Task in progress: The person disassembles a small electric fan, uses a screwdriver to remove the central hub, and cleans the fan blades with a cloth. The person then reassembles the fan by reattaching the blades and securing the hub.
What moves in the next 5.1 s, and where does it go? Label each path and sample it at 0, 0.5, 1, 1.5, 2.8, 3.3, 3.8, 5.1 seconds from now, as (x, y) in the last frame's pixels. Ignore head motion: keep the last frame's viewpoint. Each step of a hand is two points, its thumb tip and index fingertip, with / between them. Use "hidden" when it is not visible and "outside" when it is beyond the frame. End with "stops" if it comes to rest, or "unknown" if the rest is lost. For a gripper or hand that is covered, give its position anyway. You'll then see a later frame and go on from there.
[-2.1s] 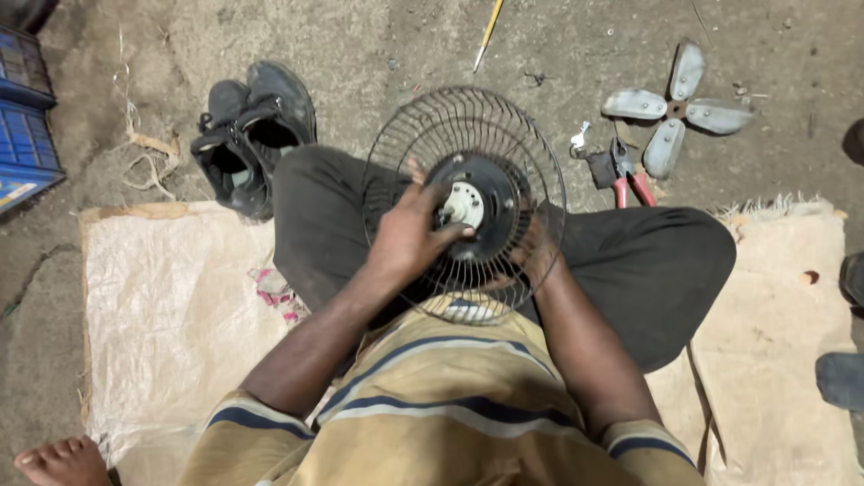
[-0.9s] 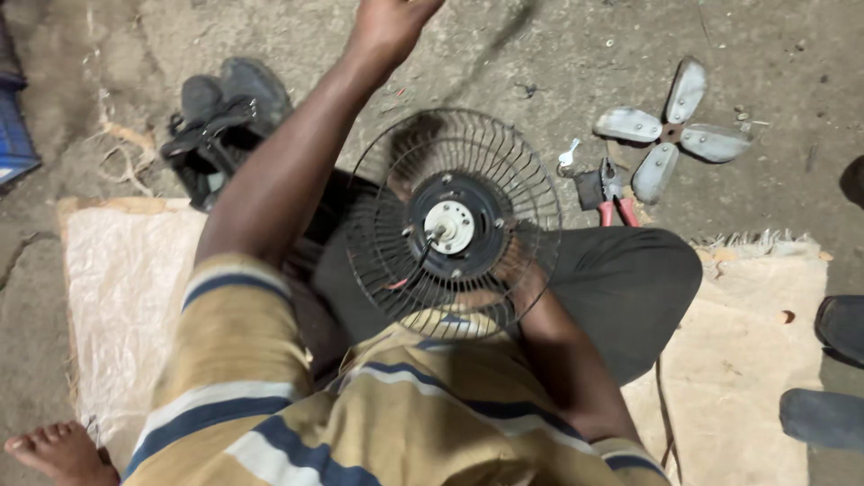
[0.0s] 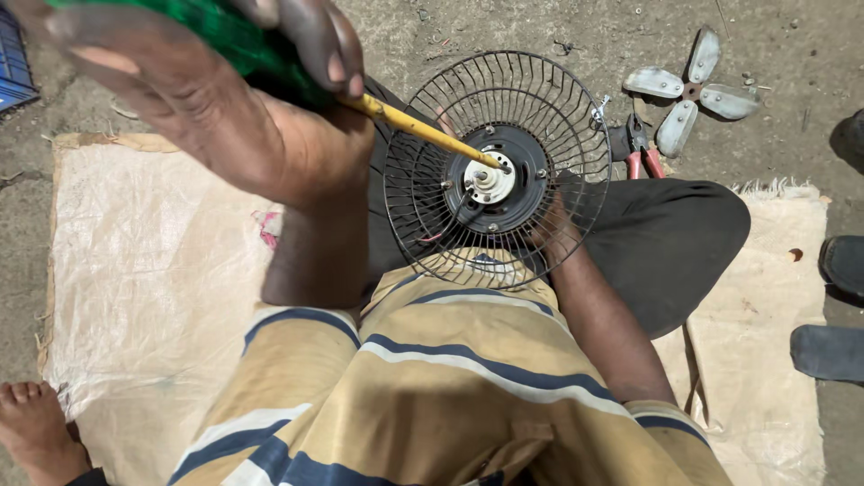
fan motor with black wire guard: (493, 177) (497, 188) (495, 195) (504, 200) (497, 202) (499, 210) (507, 211) (525, 199)
screwdriver with green handle and yellow shaft: (358, 101) (351, 97) (422, 64) (472, 10) outside outside outside (444, 44)
left hand: (136, 62)/(140, 13) (187, 69)/(168, 11) (227, 67)/(279, 4) (215, 33)/(314, 11) outside outside outside (316, 69)/(353, 95)
right hand: (512, 161)/(477, 158) (515, 174)/(482, 171) (523, 184)/(493, 179) (525, 191)/(497, 187) (522, 202)/(494, 199) (531, 201)/(504, 197) (543, 192)/(515, 184) (533, 178)/(503, 173)

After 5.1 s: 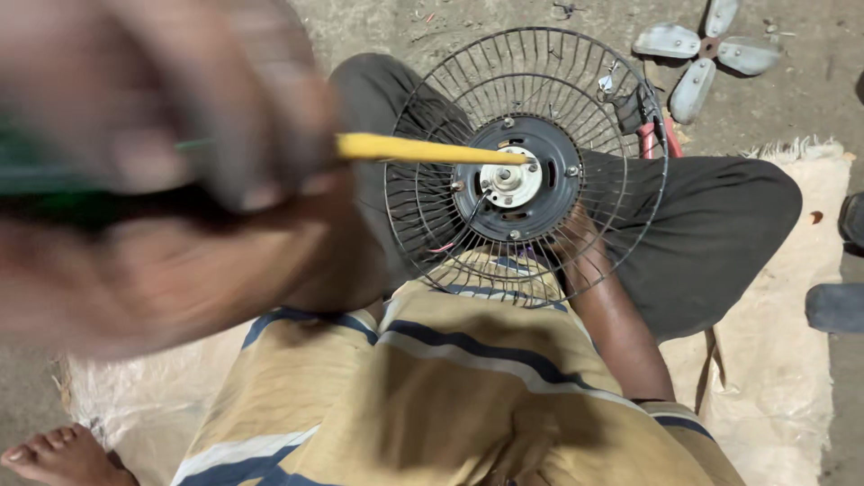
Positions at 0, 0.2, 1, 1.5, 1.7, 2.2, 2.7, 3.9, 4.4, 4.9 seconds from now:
screwdriver with green handle and yellow shaft: (346, 146) (298, 139) (342, 178) (351, 176) (309, 130) (333, 118) (337, 114) (341, 109) (351, 111) (338, 130)
left hand: (211, 137)/(274, 146) (195, 141)/(265, 161) (131, 96)/(197, 112) (131, 80)/(199, 89) (116, 83)/(191, 88) (126, 87)/(197, 82) (131, 91)/(205, 78) (163, 106)/(236, 73) (161, 133)/(234, 86) (180, 73)/(255, 18)
right hand: (522, 151)/(488, 148) (498, 146)/(465, 146) (503, 153)/(472, 152) (509, 157)/(480, 155) (511, 158)/(482, 157) (516, 166)/(490, 164) (519, 166)/(493, 164) (519, 161)/(491, 158) (521, 168)/(494, 165) (526, 177)/(502, 173)

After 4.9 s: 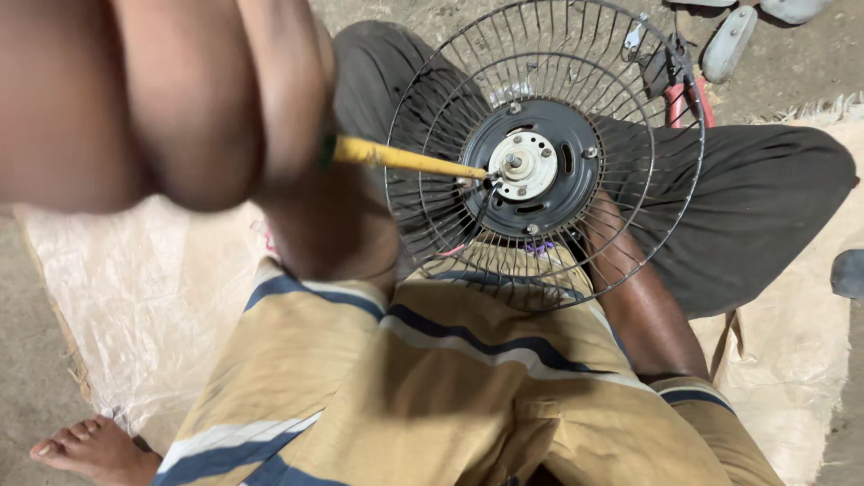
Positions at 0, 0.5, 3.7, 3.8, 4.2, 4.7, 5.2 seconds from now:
fan motor with black wire guard: (529, 165) (523, 174) (546, 152) (555, 145) (604, 135) (561, 96) (545, 84)
screwdriver with green handle and yellow shaft: (343, 149) (313, 148) hidden (533, 31) (581, 13) stops
left hand: (166, 97)/(246, 27) (166, 116)/(244, 34) unknown
right hand: (535, 163)/(510, 158) (538, 163)/(513, 159) (579, 159)/(554, 145) (588, 159)/(563, 143) (655, 126)/(624, 113) outside/(855, 154) (760, 157)/(750, 152)

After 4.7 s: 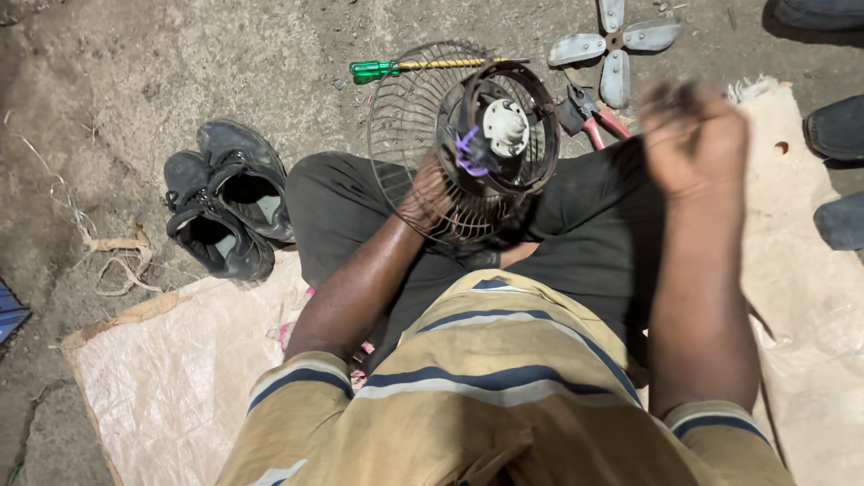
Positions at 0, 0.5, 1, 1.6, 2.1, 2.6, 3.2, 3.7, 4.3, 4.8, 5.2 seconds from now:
fan motor with black wire guard: (483, 138) (476, 137) (482, 150) (492, 162) stops
left hand: (444, 143)/(462, 139) (455, 145)/(467, 140) (463, 145)/(483, 138) (476, 160)/(486, 154) (476, 157)/(491, 154) (481, 160)/(493, 155) (480, 162)/(492, 160) (479, 164)/(490, 160) (480, 162)/(492, 157) stops
right hand: (694, 82)/(682, 83) (613, 111)/(608, 111) (562, 116)/(556, 106) (540, 142)/(543, 134) (541, 151)/(541, 137) (539, 139)/(553, 145) (542, 151)/(546, 141) (544, 151)/(549, 143) (542, 141)/(553, 145) stops

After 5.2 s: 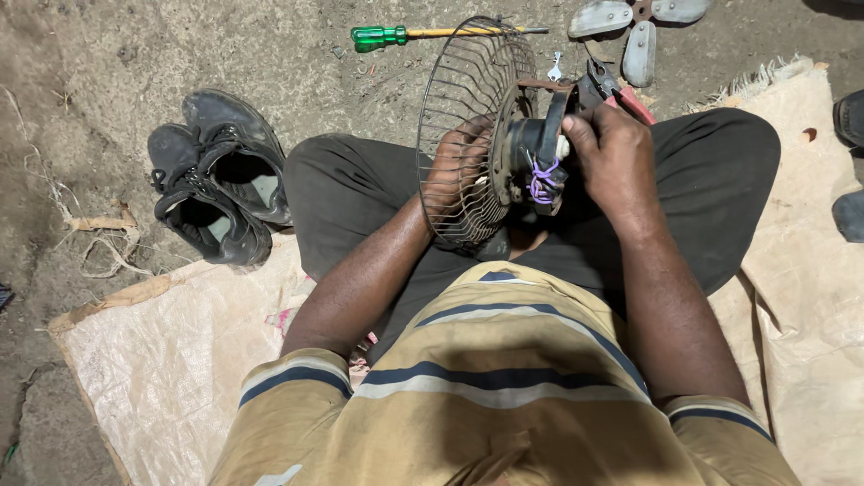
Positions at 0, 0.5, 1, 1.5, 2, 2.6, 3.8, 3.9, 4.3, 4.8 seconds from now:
fan motor with black wire guard: (510, 142) (509, 142) (511, 140) (515, 126) (515, 116) (514, 115) (489, 108) (490, 110) (497, 98) (500, 96)
left hand: (495, 133)/(508, 125) (493, 134)/(494, 118) (492, 136)/(493, 121) (483, 131)/(479, 117) (474, 115)/(467, 142) (463, 111)/(456, 147) (474, 216)/(485, 196) (469, 215)/(478, 194) (480, 165)/(476, 161) (487, 147)/(481, 141)
right hand: (566, 119)/(578, 122) (565, 129)/(571, 121) (587, 123)/(592, 118) (605, 102)/(589, 109) (603, 102)/(583, 103) (602, 97)/(581, 100) (593, 87)/(592, 128) (598, 85)/(594, 126) (602, 74)/(581, 96) (605, 70)/(569, 82)

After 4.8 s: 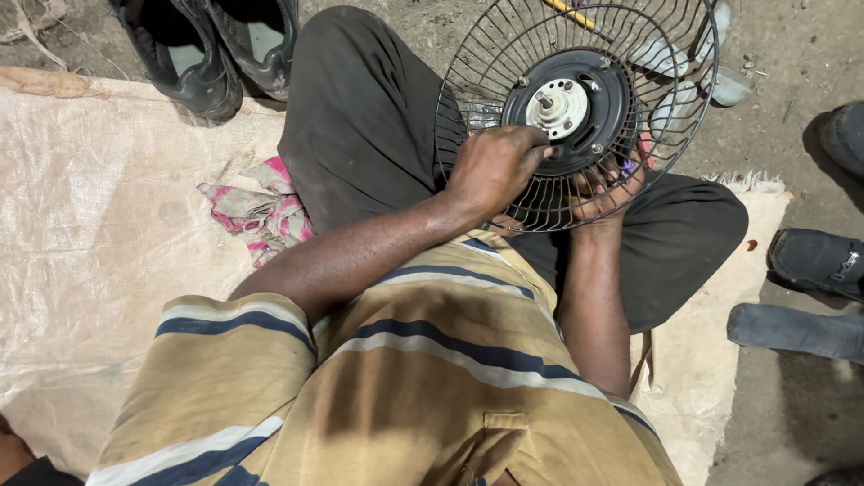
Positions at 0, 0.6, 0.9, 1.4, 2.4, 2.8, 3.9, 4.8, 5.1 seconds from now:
fan motor with black wire guard: (566, 111) (565, 108) (566, 104) (572, 120) (573, 142) (567, 146) (564, 142) (561, 137) (558, 137)
left hand: (546, 153)/(539, 143) (540, 162)/(539, 152) (519, 158)/(533, 144) (539, 142)/(545, 131) (529, 152)/(551, 143) (525, 144)/(553, 148) (541, 152)/(549, 142) (549, 158)/(562, 143) (553, 148)/(560, 139)
right hand: (644, 143)/(618, 135) (639, 138)/(617, 138) (644, 139)/(620, 144) (632, 135)/(614, 139) (626, 173)/(629, 163) (617, 186)/(608, 178) (561, 180)/(580, 169) (556, 177)/(572, 170) (546, 184)/(568, 174)

